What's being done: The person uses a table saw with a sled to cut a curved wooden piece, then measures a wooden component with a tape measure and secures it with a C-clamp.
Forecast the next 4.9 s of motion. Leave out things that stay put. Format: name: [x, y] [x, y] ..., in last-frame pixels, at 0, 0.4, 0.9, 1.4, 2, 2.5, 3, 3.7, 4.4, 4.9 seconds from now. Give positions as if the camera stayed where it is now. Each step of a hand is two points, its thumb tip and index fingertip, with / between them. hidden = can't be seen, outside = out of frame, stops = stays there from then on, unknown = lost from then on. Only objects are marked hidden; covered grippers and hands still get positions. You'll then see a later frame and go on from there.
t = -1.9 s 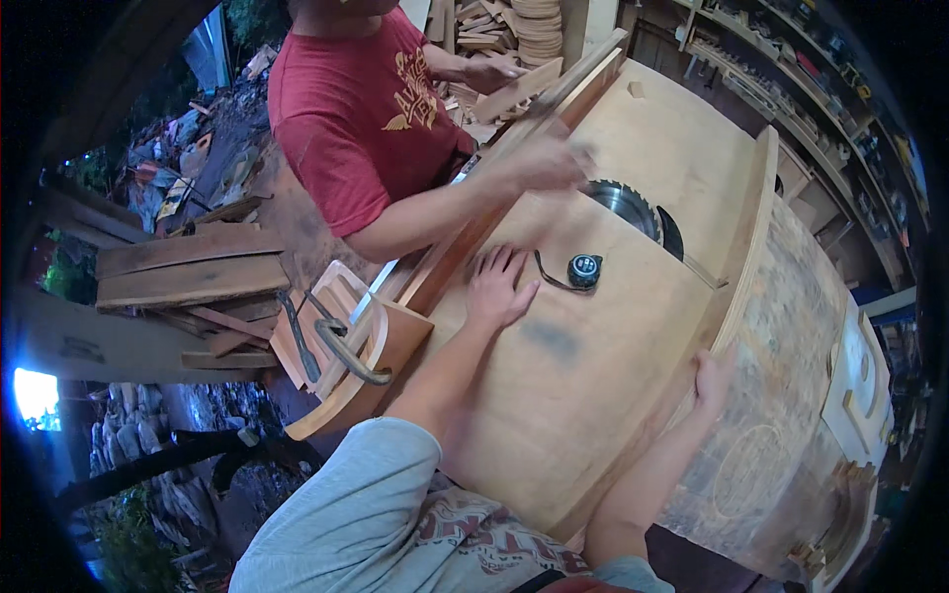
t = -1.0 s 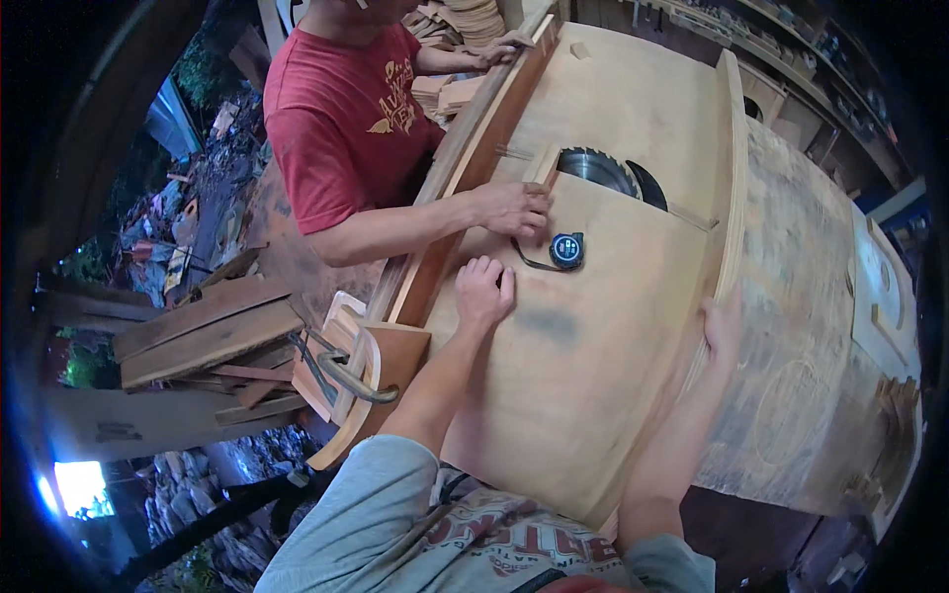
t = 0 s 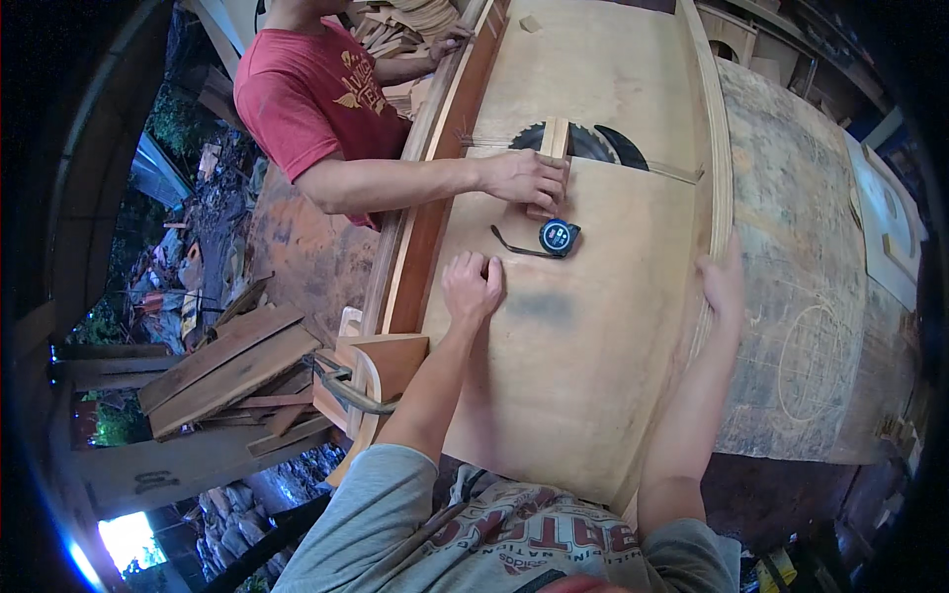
left hand: [495, 260]/[485, 272] [496, 259]/[484, 271] [490, 265]/[485, 276] [447, 490]/[455, 487] [397, 424]/[401, 419] [402, 367]/[413, 369] [396, 324]/[406, 327] [411, 276]/[422, 264] [411, 284]/[418, 269] [408, 286]/[413, 268]
right hand: [703, 260]/[731, 225] [705, 260]/[729, 221] [704, 247]/[720, 212] [551, 289]/[516, 257] [384, 295]/[387, 281] [404, 296]/[400, 287] [404, 313]/[387, 299] [412, 321]/[415, 308] [410, 326]/[416, 316] [407, 328]/[411, 321]

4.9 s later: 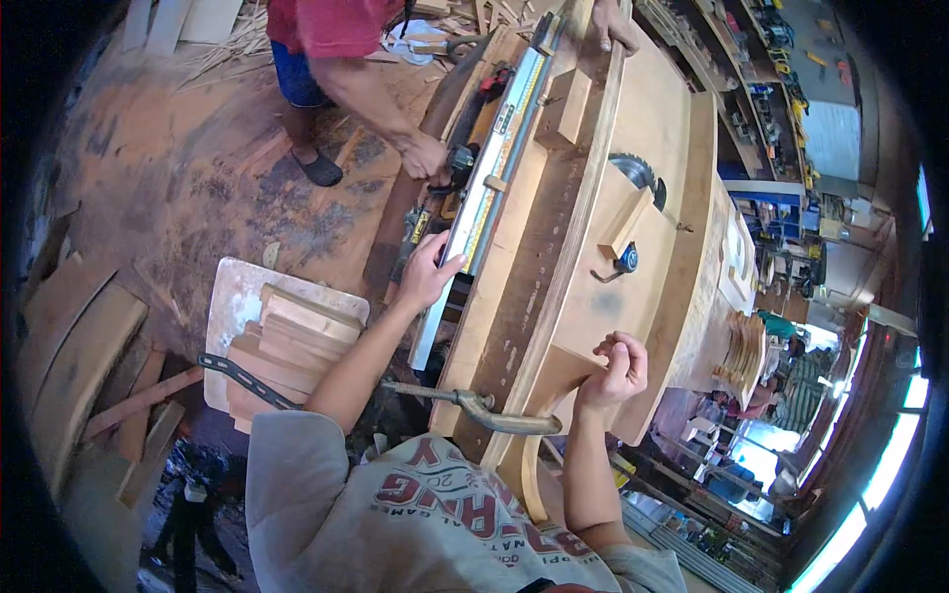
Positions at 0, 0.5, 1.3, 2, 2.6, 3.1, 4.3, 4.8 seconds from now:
left hand: [463, 259]/[455, 233] [463, 258]/[453, 233] [461, 258]/[450, 231] [465, 258]/[455, 230] [460, 258]/[452, 230] [452, 253]/[446, 230] [564, 488]/[556, 458] [619, 285]/[623, 264]
right hand: [622, 344]/[616, 335] [621, 343]/[614, 335] [619, 342]/[613, 333] [621, 342]/[615, 333] [616, 344]/[610, 334] [605, 336]/[602, 328] [653, 330]/[648, 334] [652, 322]/[678, 312]

